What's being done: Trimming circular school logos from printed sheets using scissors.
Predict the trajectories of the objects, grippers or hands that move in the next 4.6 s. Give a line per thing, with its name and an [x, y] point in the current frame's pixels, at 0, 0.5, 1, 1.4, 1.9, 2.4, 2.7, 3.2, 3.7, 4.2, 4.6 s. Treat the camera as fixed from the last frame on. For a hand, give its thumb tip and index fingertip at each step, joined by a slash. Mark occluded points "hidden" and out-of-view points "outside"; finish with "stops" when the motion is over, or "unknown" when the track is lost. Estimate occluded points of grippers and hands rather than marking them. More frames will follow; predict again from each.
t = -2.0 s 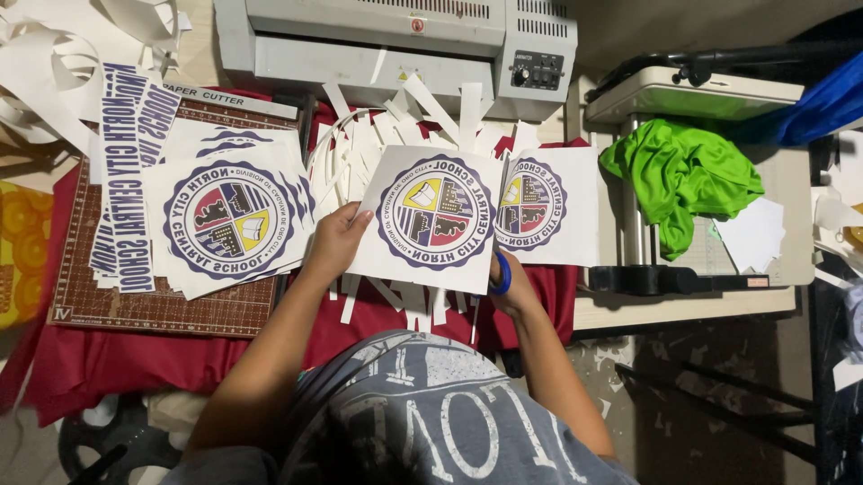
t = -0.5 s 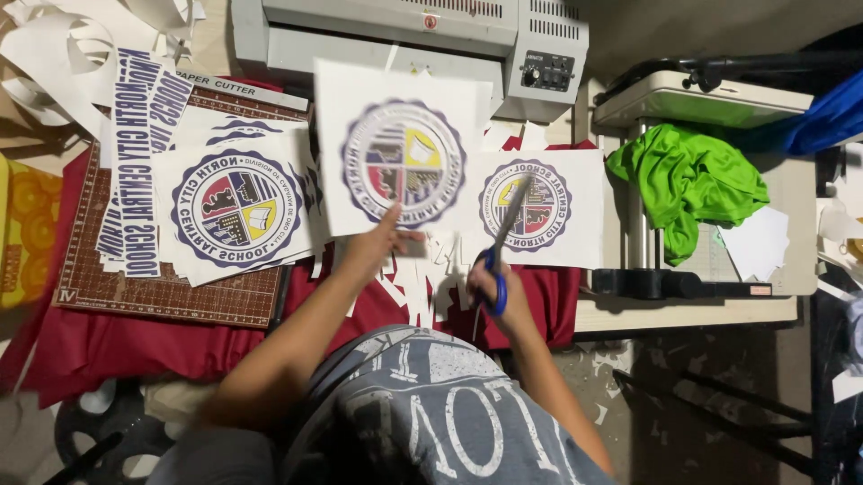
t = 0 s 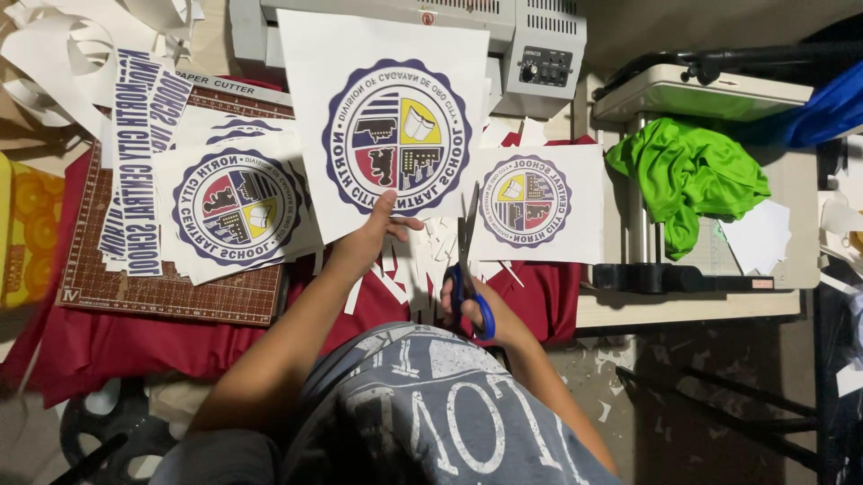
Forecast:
blue-handled scissors: [462, 265] [461, 260] [471, 249] [479, 251] [473, 253] [482, 251] [492, 250] [489, 246] [534, 208] [465, 260] [460, 245]
school logo sheet: [395, 135] [397, 137] [413, 157] [421, 174] [415, 178] [427, 188] [430, 199] [428, 204] [420, 211] [353, 115] [380, 129]
left hand: [393, 189]/[409, 195] [395, 193]/[414, 203] [407, 210]/[423, 223] [407, 227]/[420, 251] [401, 230]/[413, 245] [408, 237]/[420, 246] [411, 248]/[419, 262] [407, 251]/[414, 271] [375, 233]/[368, 248] [286, 118]/[291, 142] [312, 120]/[321, 121]
right hand: [467, 307]/[445, 293] [454, 291]/[451, 295] [465, 278]/[456, 282] [481, 270]/[457, 271] [469, 266]/[452, 274] [475, 256]/[456, 266] [489, 249]/[463, 260] [487, 247]/[455, 247] [503, 220]/[504, 202] [477, 299]/[450, 284] [478, 289]/[442, 273]

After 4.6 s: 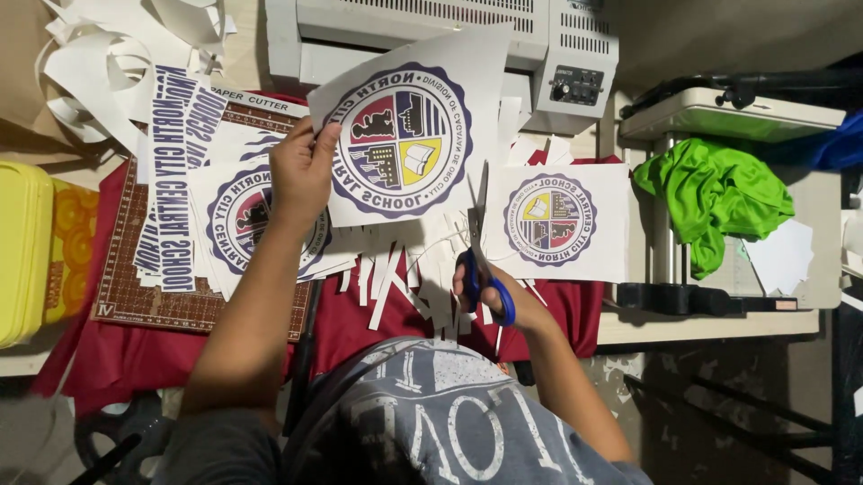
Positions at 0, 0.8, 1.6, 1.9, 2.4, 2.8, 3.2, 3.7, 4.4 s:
blue-handled scissors: [476, 252] [474, 247] [485, 268] [490, 261] [493, 256] [509, 225] [537, 223] [472, 264] [464, 254]
school logo sheet: [402, 137] [411, 161] [416, 190] [421, 210] [421, 218] [411, 245] [443, 182] [358, 141] [377, 146]
left hand: [337, 127]/[345, 129] [351, 150]/[343, 175] [363, 173]/[366, 180] [374, 185]/[373, 195] [377, 192]/[383, 192] [380, 207]/[387, 209] [377, 194]/[389, 199] [309, 161]/[318, 159] [326, 164]/[332, 168]
right hand: [493, 296]/[457, 280] [476, 281]/[460, 282] [461, 270]/[457, 274] [466, 260]/[456, 263] [472, 256]/[462, 249] [492, 237]/[482, 244] [504, 224]/[499, 229] [479, 302]/[460, 285] [463, 288]/[457, 289]

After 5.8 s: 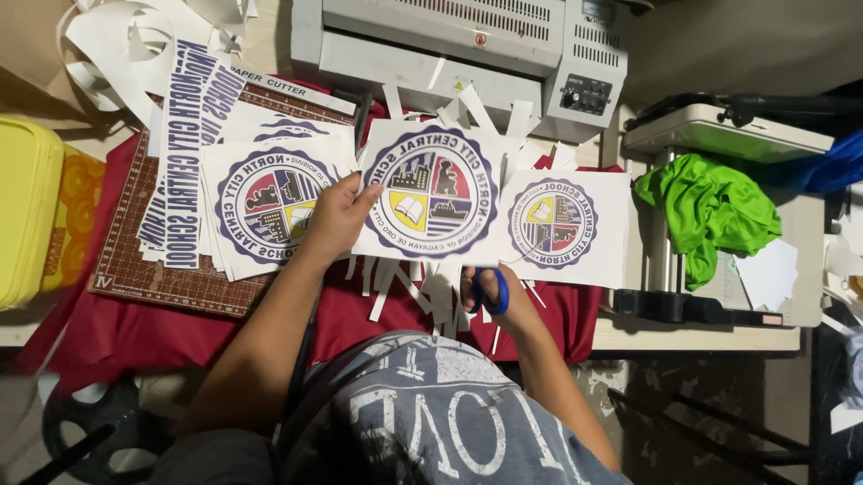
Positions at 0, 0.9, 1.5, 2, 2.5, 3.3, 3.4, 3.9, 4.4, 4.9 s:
blue-handled scissors: [494, 273] [486, 248] [464, 245] [515, 263] [594, 295] [665, 288] [655, 286] [555, 293] [540, 281] [531, 281]
school logo sheet: [430, 191] [409, 199] [314, 204] [310, 189] [324, 182] stops
school logo sheet: [557, 224] [557, 224] [557, 224] [557, 224] [557, 224] [640, 198] [620, 195] [486, 148] [490, 148] [494, 148]
left hand: [379, 188]/[385, 194] [363, 199]/[372, 199] [330, 209]/[295, 172] [361, 212]/[338, 177] [525, 279]/[542, 257] [516, 229]/[502, 199] [518, 212]/[506, 195] [424, 165]/[423, 169] [419, 163]/[414, 180] [423, 160]/[411, 189]
right hand: [485, 267]/[469, 278] [479, 262]/[470, 269] [457, 260]/[454, 276] [500, 266]/[499, 278] [570, 290]/[571, 301] [650, 267]/[654, 261] [638, 267]/[634, 262] [544, 309]/[539, 304] [548, 322]/[515, 304] [529, 312]/[516, 313]

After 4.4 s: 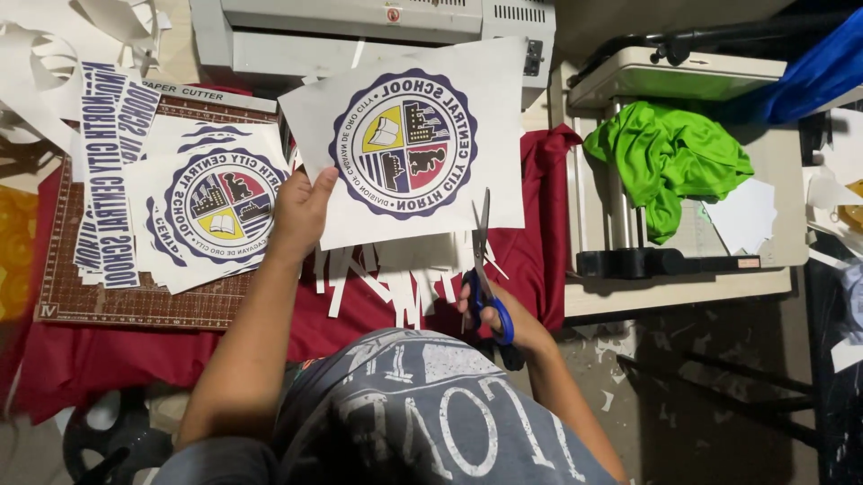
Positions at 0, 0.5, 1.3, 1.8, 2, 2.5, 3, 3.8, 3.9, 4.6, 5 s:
blue-handled scissors: [480, 272] [472, 273] [481, 270] [496, 280] [495, 279] [499, 270] [500, 265] [512, 232] [523, 230] [465, 272] [463, 258]
school logo sheet: [406, 143] [408, 142] [428, 170] [436, 178] [435, 178] [432, 191] [432, 208] [426, 234] [443, 196] [357, 132] [372, 145]
left hand: [332, 171]/[334, 189] [333, 168]/[329, 199] [354, 185]/[360, 191] [360, 194]/[368, 200] [360, 194]/[368, 200] [359, 198]/[366, 205] [362, 207]/[371, 211] [337, 192]/[365, 200] [326, 190]/[369, 195] [290, 163]/[288, 185] [302, 168]/[293, 195]
right hand: [488, 315]/[463, 298] [470, 306]/[465, 307] [473, 283]/[461, 288] [479, 272]/[463, 279] [471, 270]/[466, 286] [475, 272]/[467, 272] [481, 265]/[467, 253] [489, 241]/[478, 230] [491, 232]/[484, 222] [473, 305]/[451, 292] [468, 292]/[454, 292]

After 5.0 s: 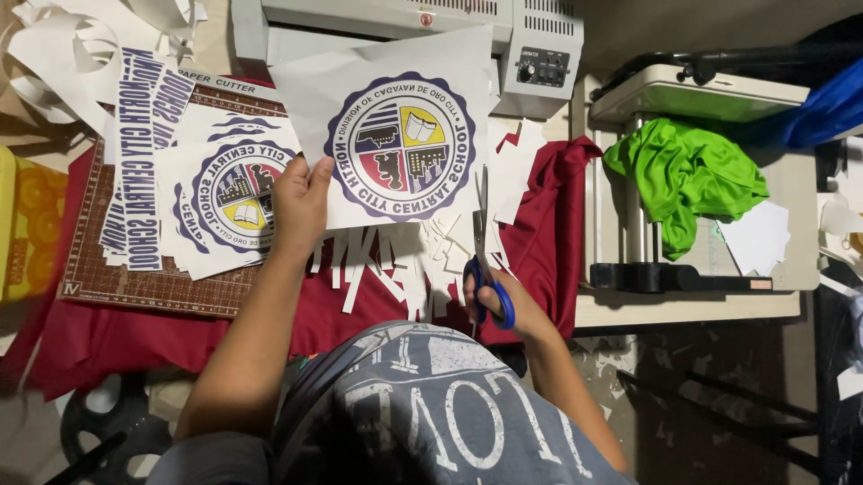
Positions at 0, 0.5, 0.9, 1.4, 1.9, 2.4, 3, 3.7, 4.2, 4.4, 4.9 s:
blue-handled scissors: [481, 261] [484, 259] [485, 266] [503, 279] [508, 275] [506, 274] [536, 237] [534, 237] [485, 296] [481, 277] [471, 269]
school logo sheet: [399, 144] [416, 164] [426, 180] [434, 201] [439, 221] [436, 220] [432, 256] [450, 199] [394, 148] [410, 155] [406, 155]
left hand: [329, 162]/[318, 188] [344, 171]/[348, 180] [350, 180]/[358, 185] [361, 192]/[364, 203] [371, 203]/[380, 203] [371, 205]/[380, 205] [376, 221]/[384, 223] [410, 222]/[411, 210] [346, 176]/[349, 169] [359, 180]/[357, 188] [356, 181]/[359, 182]
right hand: [485, 295]/[468, 294] [476, 284]/[469, 287] [471, 276]/[470, 288] [476, 270]/[470, 280] [479, 263]/[469, 266] [485, 266]/[473, 256] [525, 246]/[500, 237] [499, 241]/[498, 226] [492, 331]/[470, 309] [491, 312]/[463, 299] [464, 292]/[461, 298]

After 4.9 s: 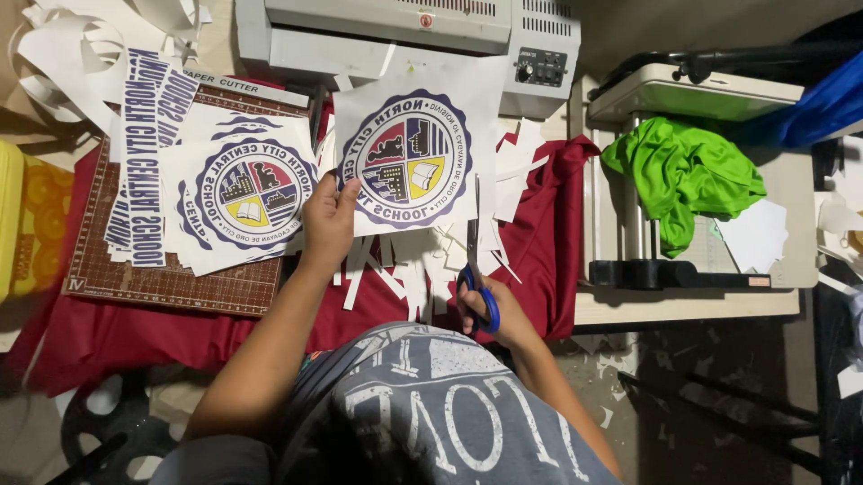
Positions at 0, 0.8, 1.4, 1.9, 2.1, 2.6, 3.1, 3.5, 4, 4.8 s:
blue-handled scissors: [472, 269] [469, 265] [479, 273] [484, 274] [482, 263] [499, 219] [494, 224] [456, 279] [454, 268] [461, 269]
school logo sheet: [407, 156] [407, 194] [409, 210] [415, 224] [416, 228] [413, 260] [398, 204] [366, 177] [372, 176] [393, 195]
left hand: [357, 182]/[360, 183] [356, 216]/[362, 209] [358, 228]/[364, 221] [365, 236]/[371, 236] [369, 242]/[374, 238] [364, 239]/[367, 225] [361, 218]/[368, 218] [323, 198]/[328, 204] [327, 197]/[333, 199] [342, 204]/[347, 207]
right hand: [466, 292]/[463, 298] [459, 283]/[461, 295] [460, 278]/[457, 288] [456, 267]/[449, 266] [461, 261]/[451, 259] [477, 234]/[473, 227] [471, 239]/[470, 234] [463, 313]/[443, 302] [449, 291]/[450, 298] [448, 278]/[450, 291]

